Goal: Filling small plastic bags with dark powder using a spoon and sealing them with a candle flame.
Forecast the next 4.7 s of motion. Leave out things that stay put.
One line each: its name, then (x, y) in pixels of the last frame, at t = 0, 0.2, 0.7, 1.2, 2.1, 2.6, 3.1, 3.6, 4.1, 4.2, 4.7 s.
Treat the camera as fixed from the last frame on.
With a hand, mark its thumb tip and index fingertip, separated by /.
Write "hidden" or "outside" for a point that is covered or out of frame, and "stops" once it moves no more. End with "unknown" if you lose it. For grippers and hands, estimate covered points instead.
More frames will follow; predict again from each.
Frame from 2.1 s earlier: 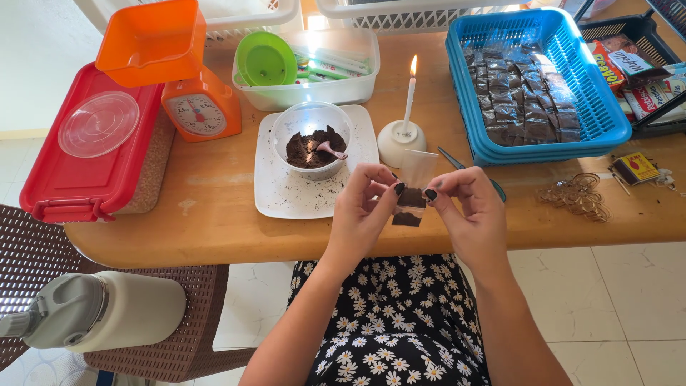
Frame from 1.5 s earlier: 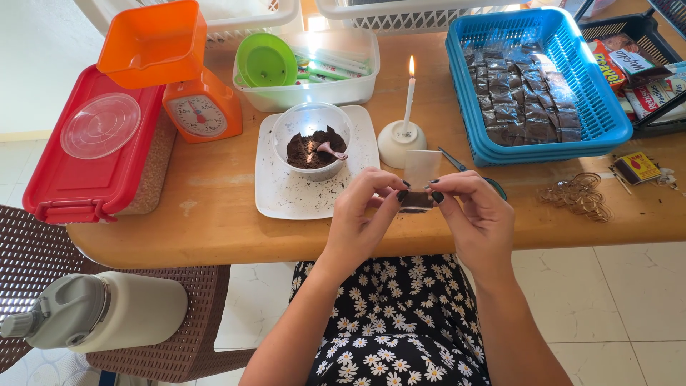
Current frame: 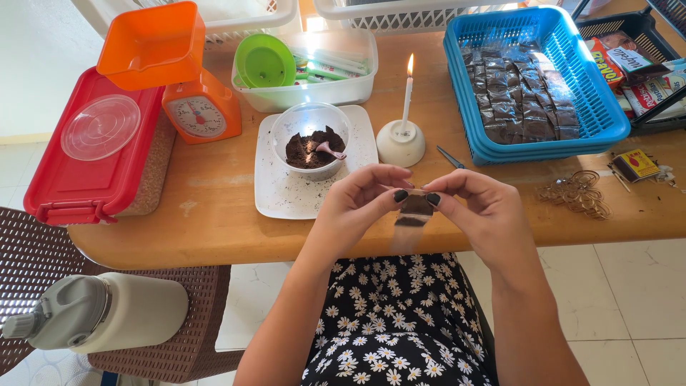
left hand: (405, 195)/(409, 175) (408, 194)/(412, 186) (408, 193)/(410, 187) (405, 194)/(408, 190) (403, 202)/(404, 206) (396, 199)/(398, 199) (392, 189)/(395, 175) (411, 199)/(409, 193) (405, 200)/(401, 197) (404, 201)/(400, 198) (402, 188)/(407, 179)
right hand: (431, 195)/(426, 191) (430, 195)/(426, 189) (426, 189)/(421, 184) (423, 192)/(418, 187) (434, 202)/(429, 204) (454, 186)/(442, 178) (434, 188)/(428, 189) (428, 192)/(425, 197) (433, 192)/(430, 195) (433, 192)/(431, 196) (432, 178)/(427, 181)

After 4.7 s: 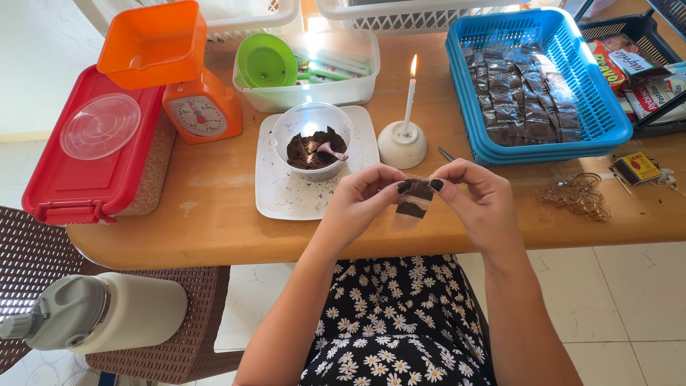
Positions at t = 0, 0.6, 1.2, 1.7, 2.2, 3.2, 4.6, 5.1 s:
clear plastic bag with dark powder: (415, 197) (414, 198) (412, 199) (407, 187) (423, 140) (401, 104) (424, 98) (432, 108)
left hand: (405, 188)/(409, 179) (407, 190)/(410, 182) (404, 191)/(405, 189) (392, 175)/(392, 172) (407, 126)/(405, 114) (390, 101)/(393, 102) (412, 93)/(415, 94) (416, 106)/(418, 102)
right hand: (435, 178)/(429, 182) (428, 180)/(422, 179) (422, 187)/(416, 189) (442, 175)/(432, 162) (434, 130)/(432, 130) (410, 93)/(408, 92) (434, 90)/(433, 91) (443, 100)/(441, 103)

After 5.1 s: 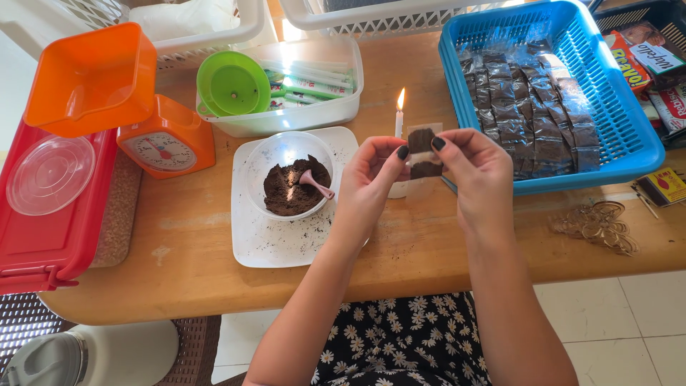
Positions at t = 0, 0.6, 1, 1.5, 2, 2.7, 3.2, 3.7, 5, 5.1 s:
clear plastic bag with dark powder: (423, 150) (402, 235) (408, 263) (398, 274) (397, 272) (402, 274) (398, 278) (398, 269) (407, 204) (403, 191)
left hand: (404, 151)/(407, 143) (398, 225)/(402, 212) (404, 266)/(405, 249) (387, 266)/(389, 262) (385, 264)/(389, 263) (385, 265)/(387, 265) (383, 263)/(387, 257) (385, 259)/(393, 254) (393, 200)/(398, 191) (389, 191)/(392, 184)
right hand: (436, 140)/(434, 140) (417, 221)/(412, 196) (419, 244)/(414, 236) (407, 258)/(406, 253) (412, 253)/(407, 252) (416, 255)/(413, 253) (407, 259)/(403, 243) (416, 247)/(409, 245) (427, 172)/(425, 160) (436, 163)/(427, 156)

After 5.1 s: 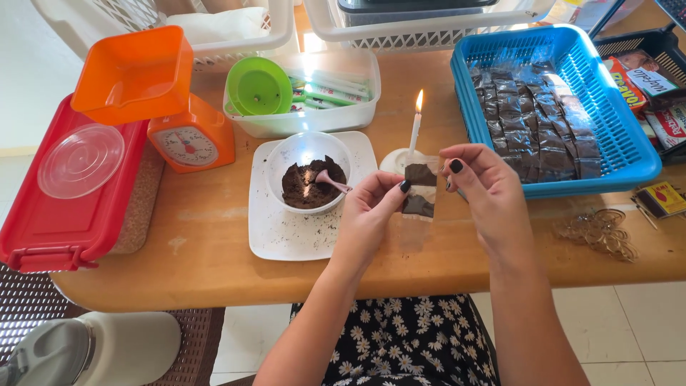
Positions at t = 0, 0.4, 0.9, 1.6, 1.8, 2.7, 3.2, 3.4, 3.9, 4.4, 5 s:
clear plastic bag with dark powder: (419, 188) (412, 165) (402, 150) (406, 149) (409, 148) (438, 144) (426, 146) (417, 145) (405, 155) (395, 191) (355, 251)
left hand: (406, 187)/(409, 181) (399, 166)/(402, 164) (389, 152)/(392, 148) (396, 148)/(397, 144) (400, 146)/(402, 143) (424, 143)/(427, 141) (416, 144)/(418, 142) (409, 143)/(411, 141) (393, 157)/(393, 151) (380, 214)/(369, 179) (284, 194)/(288, 175)
right hand: (453, 160)/(444, 155) (431, 157)/(425, 159) (418, 139)/(413, 145) (421, 138)/(417, 144) (426, 138)/(421, 143) (454, 138)/(450, 145) (444, 138)/(440, 145) (434, 136)/(431, 143) (424, 142)/(417, 150) (405, 187)/(400, 187) (363, 254)/(356, 250)

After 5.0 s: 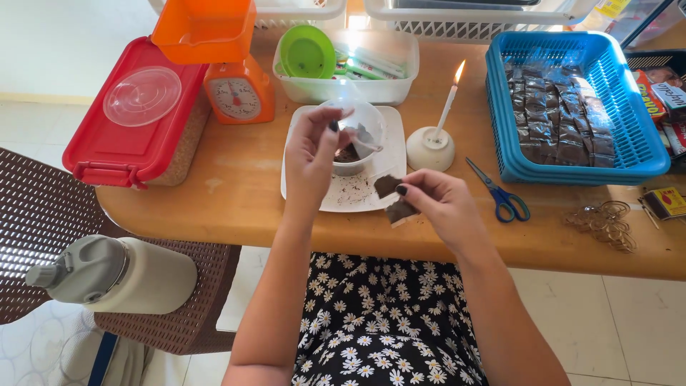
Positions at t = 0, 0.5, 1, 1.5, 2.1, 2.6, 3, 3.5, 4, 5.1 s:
clear plastic bag with dark powder: (387, 187) (347, 173) (333, 162) (329, 166) (332, 166) (334, 164) (333, 164) (333, 165) (332, 170) (320, 161)
small pink spoon: (367, 144) (367, 144) (362, 143) (360, 136) (383, 141) (390, 142) (388, 141) (385, 141) (386, 136) (368, 89)
left hand: (334, 128)/(340, 113) (329, 117)/(312, 95) (321, 121)/(325, 109) (313, 130)/(320, 123) (317, 132)/(324, 126) (321, 129)/(328, 122) (321, 128)/(328, 120) (322, 129)/(330, 119) (328, 133)/(335, 126) (325, 140)/(333, 133)
right hand: (393, 191)/(387, 188) (373, 203)/(368, 199) (379, 154)/(368, 141) (373, 134)/(359, 128) (414, 140)/(401, 138) (421, 136)/(407, 137) (420, 137)/(406, 136) (418, 144)/(406, 139) (424, 135)/(409, 134) (416, 53)/(395, 65)

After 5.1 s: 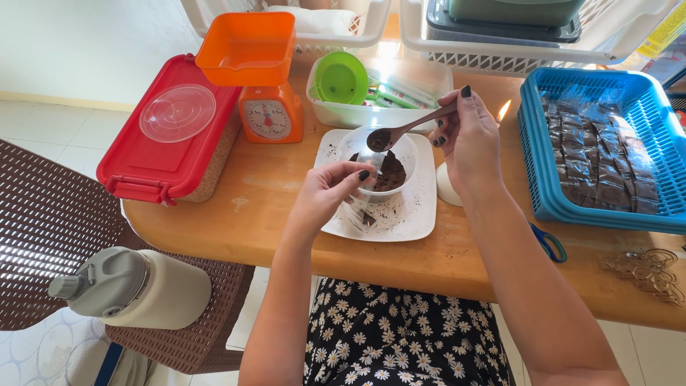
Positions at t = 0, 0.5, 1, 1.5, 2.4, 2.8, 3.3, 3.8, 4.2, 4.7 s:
clear plastic bag with dark powder: (359, 193) (359, 192) (362, 190) (370, 191) (381, 190) (422, 206) (472, 216) (491, 228) (511, 225) (515, 225)
small pink spoon: (413, 123) (410, 116) (408, 114) (394, 122) (404, 180) (406, 182) stops
left hand: (367, 172)/(374, 165) (368, 164)/(372, 159) (372, 158)/(378, 162) (373, 157)/(380, 148) (392, 155)/(400, 149) (430, 175)/(445, 168) (478, 199)/(493, 186) (485, 248)/(494, 241) (485, 251)/(493, 238) (493, 257)/(503, 239)
right hand: (467, 91)/(444, 102) (456, 81)/(434, 94) (444, 66)/(425, 89) (393, 98)/(383, 97) (409, 183)/(401, 172) (420, 199)/(425, 193) (465, 214)/(469, 211) (507, 222)/(495, 225) (516, 224)/(509, 220) (528, 224)/(521, 222)

